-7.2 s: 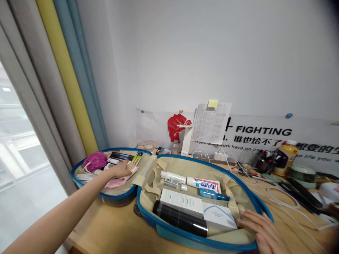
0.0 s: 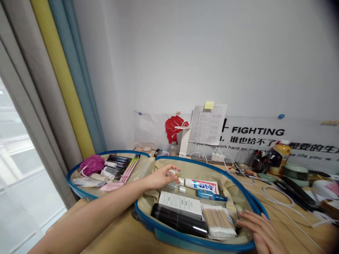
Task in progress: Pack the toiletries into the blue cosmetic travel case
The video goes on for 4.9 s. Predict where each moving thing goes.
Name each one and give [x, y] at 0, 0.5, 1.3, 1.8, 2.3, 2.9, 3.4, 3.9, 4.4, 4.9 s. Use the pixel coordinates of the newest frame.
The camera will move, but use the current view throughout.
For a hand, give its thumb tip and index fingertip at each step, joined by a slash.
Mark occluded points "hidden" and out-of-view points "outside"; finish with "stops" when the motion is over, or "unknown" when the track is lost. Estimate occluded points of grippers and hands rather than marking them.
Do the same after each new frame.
small white tube: [177, 180] hidden hidden [166, 177] [167, 177] [166, 177] hidden hidden hidden [166, 178]
left hand: [180, 177]/[179, 172] [188, 183]/[190, 173] [181, 185]/[185, 177] [189, 195]/[188, 192] [188, 198]/[188, 192] [189, 194]/[189, 190] [191, 181]/[189, 182] [191, 180]/[190, 174] [193, 184]/[192, 179] [192, 190]/[193, 186]

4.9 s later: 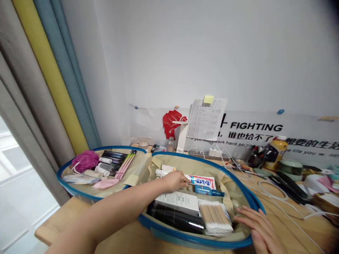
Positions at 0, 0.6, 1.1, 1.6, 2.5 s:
left hand: [189, 186]/[190, 182] [188, 190]/[188, 185] [188, 174]/[186, 173] [188, 170]/[188, 171] [189, 190]/[187, 188]

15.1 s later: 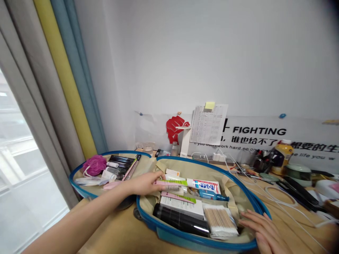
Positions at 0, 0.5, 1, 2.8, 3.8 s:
pink eyebrow razor in green-tipped pack: [171, 184] [179, 202] [180, 204] [178, 202] [178, 202]
left hand: [164, 188]/[163, 181] [173, 207]/[172, 197] [174, 211]/[174, 198] [134, 169]/[131, 167] [132, 173]/[129, 171]

